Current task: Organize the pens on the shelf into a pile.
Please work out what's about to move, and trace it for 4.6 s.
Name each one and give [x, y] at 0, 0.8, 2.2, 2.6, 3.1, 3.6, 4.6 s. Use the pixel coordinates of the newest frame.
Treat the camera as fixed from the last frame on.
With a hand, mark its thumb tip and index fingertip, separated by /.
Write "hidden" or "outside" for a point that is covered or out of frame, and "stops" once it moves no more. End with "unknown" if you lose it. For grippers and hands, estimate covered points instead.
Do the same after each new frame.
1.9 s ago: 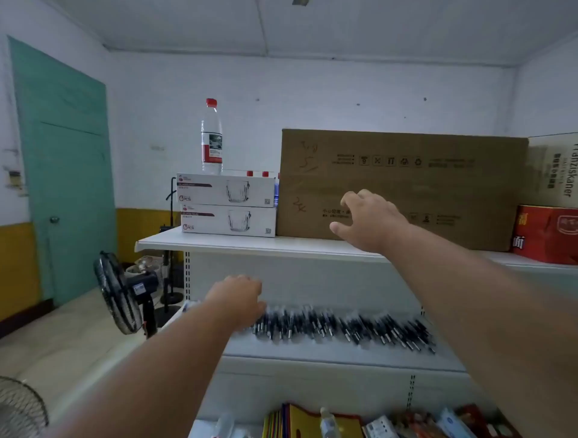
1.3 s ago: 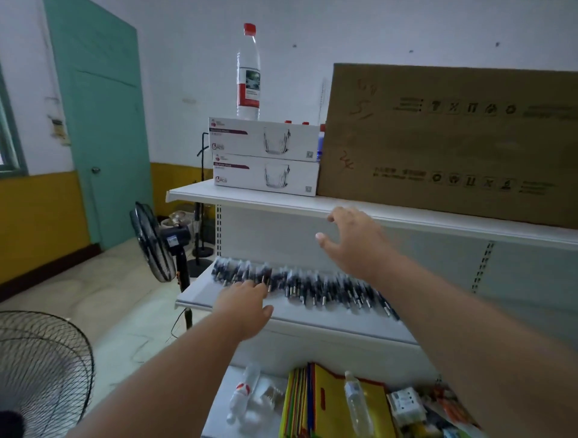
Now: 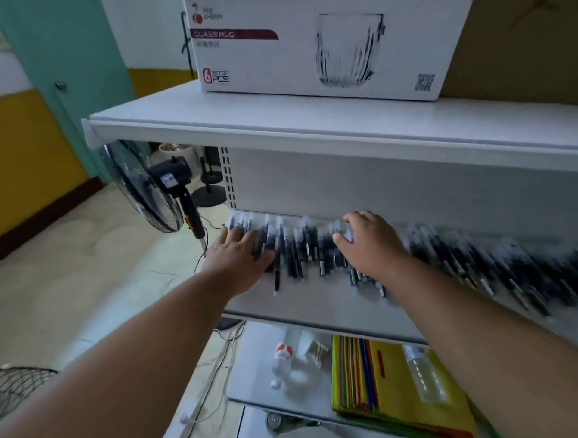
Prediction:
bunch of black pens: [294, 248] [313, 245] [315, 238] [316, 238] [321, 238] [322, 237] [326, 236]
left hand: [271, 249]/[256, 226] [301, 247]/[283, 218] [315, 264]/[308, 224] [316, 255]/[312, 222] [324, 265]/[320, 229] [315, 235]/[301, 213] [322, 244]/[310, 215]
right hand: [336, 234]/[347, 222] [332, 244]/[346, 224] [321, 268]/[340, 226] [326, 270]/[341, 230] [335, 269]/[347, 236] [339, 239]/[353, 224] [355, 222]/[366, 202]

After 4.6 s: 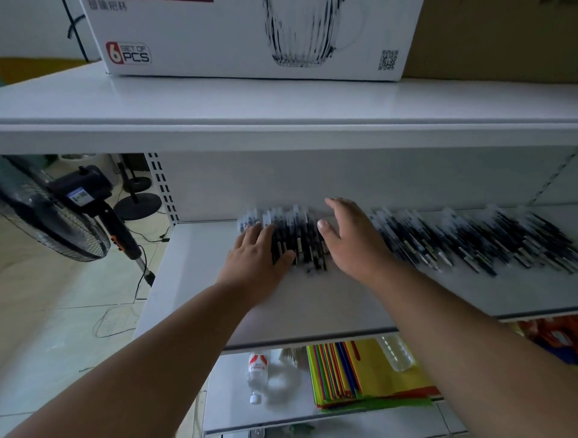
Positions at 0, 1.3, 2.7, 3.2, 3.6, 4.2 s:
bunch of black pens: [424, 238] [468, 229] [478, 235] [468, 235] stops
left hand: [289, 248]/[270, 218] [393, 237]/[369, 221] [419, 243]/[384, 222] [421, 243]/[384, 222] [422, 242]/[386, 222] [426, 264]/[394, 225]
right hand: [321, 220]/[328, 196] [416, 234]/[415, 218] [449, 229]/[447, 212] [432, 239]/[429, 220] [441, 239]/[437, 221] [446, 268]/[432, 222]

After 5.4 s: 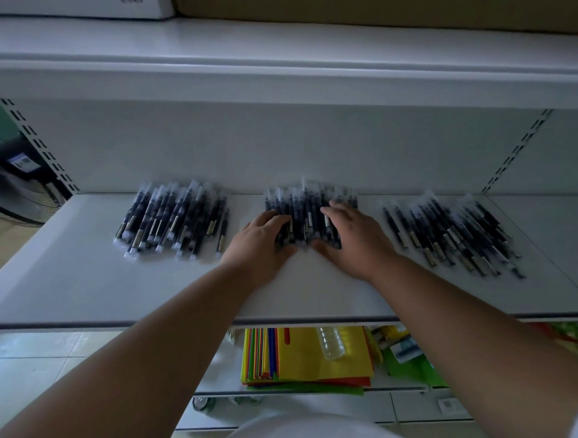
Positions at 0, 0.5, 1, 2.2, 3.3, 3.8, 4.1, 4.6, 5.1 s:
bunch of black pens: [308, 214] [307, 212] [310, 212] [285, 216] stops
bunch of black pens: [452, 233] [452, 233] [452, 233] [452, 233] [445, 230] [453, 234] [449, 228] [439, 218] [438, 217]
left hand: [295, 242]/[288, 211] [305, 240]/[286, 208] [294, 211]/[274, 193] [348, 233]/[341, 212] [448, 234]/[419, 207] [465, 278]/[426, 216] [455, 258]/[420, 211] [452, 251]/[416, 210] [439, 255]/[408, 213]
right hand: [312, 240]/[324, 204] [314, 236]/[329, 199] [329, 202]/[349, 188] [370, 206]/[382, 183] [444, 225]/[442, 205] [482, 272]/[452, 220] [467, 277]/[448, 219] [453, 241]/[447, 205] [450, 255]/[438, 208]

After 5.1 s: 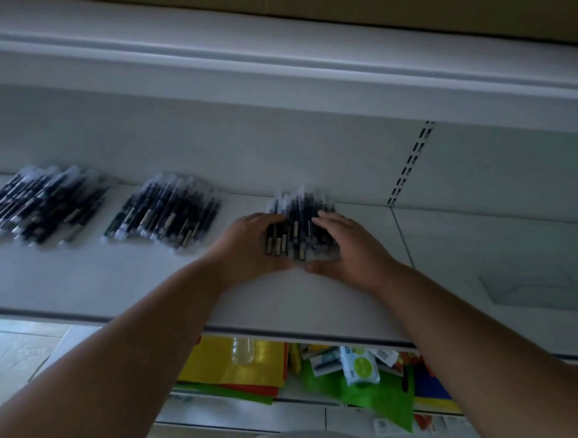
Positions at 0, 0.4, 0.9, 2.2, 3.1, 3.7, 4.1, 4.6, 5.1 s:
bunch of black pens: [165, 211] [165, 211] [165, 211] [165, 211] [170, 206] [187, 208] [181, 206] stops
bunch of black pens: [301, 224] [299, 224] [297, 222] [255, 224] [230, 221] [212, 212] [210, 210] [215, 211] [222, 214]
left hand: [294, 265]/[283, 217] [299, 260]/[284, 214] [302, 261]/[286, 213] [243, 225]/[240, 198] [165, 210]/[153, 185] [170, 205]/[160, 179] [179, 236]/[174, 185] [186, 236]/[187, 189] [190, 239]/[193, 193]
right hand: [304, 266]/[312, 215] [302, 259]/[311, 214] [312, 227]/[316, 204] [259, 215]/[271, 208] [225, 213]/[250, 194] [205, 206]/[238, 187] [180, 246]/[218, 190] [187, 250]/[216, 195] [201, 259]/[232, 200]

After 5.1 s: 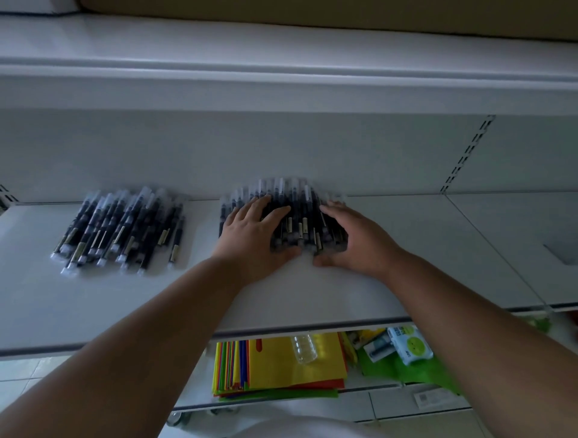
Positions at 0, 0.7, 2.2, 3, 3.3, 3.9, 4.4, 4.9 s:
bunch of black pens: [121, 229] [121, 229] [121, 229] [125, 226] [131, 225] [172, 225] [198, 222] [210, 221]
left hand: [298, 245]/[286, 200] [266, 212]/[246, 193] [214, 251]/[191, 228] [111, 228]/[92, 203] [128, 232]/[111, 203] [152, 213]/[151, 199] [188, 215]/[173, 193] [200, 206]/[181, 188]
right hand: [314, 262]/[322, 203] [315, 230]/[323, 201] [231, 204]/[239, 171] [136, 207]/[165, 184] [146, 219]/[175, 197] [182, 209]/[203, 201] [204, 204]/[220, 187] [245, 201]/[261, 180]

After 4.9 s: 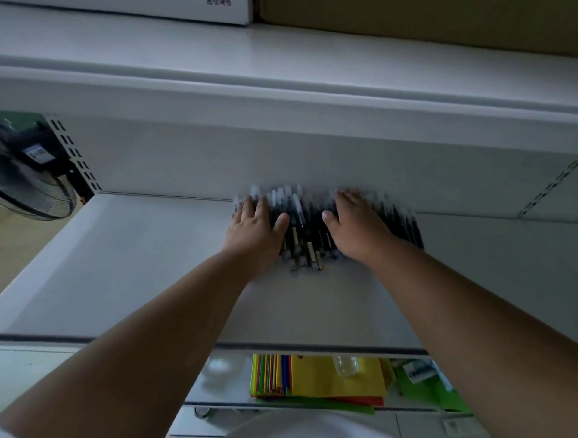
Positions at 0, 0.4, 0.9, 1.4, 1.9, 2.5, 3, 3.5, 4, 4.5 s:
bunch of black pens: [287, 228] [289, 230] [293, 230] [301, 231] [306, 233] [294, 230] [289, 231] [287, 230] [284, 229] [278, 227]
bunch of black pens: [396, 227] [391, 230] [388, 230] [384, 232] [388, 229] [388, 227] [393, 230] stops
left hand: [283, 213]/[260, 192] [302, 223]/[275, 190] [299, 221]/[264, 191] [308, 223]/[278, 194] [311, 240]/[284, 202] [326, 278]/[294, 208] [328, 267]/[313, 214] [293, 257]/[270, 206] [297, 275]/[279, 210] [293, 258]/[275, 209]
right hand: [324, 211]/[337, 190] [347, 216]/[366, 194] [373, 220]/[394, 201] [370, 221]/[389, 203] [345, 255]/[359, 198] [325, 230]/[330, 197] [350, 264]/[364, 257] [338, 240]/[347, 240] [316, 269]/[330, 229] [309, 265]/[324, 229]

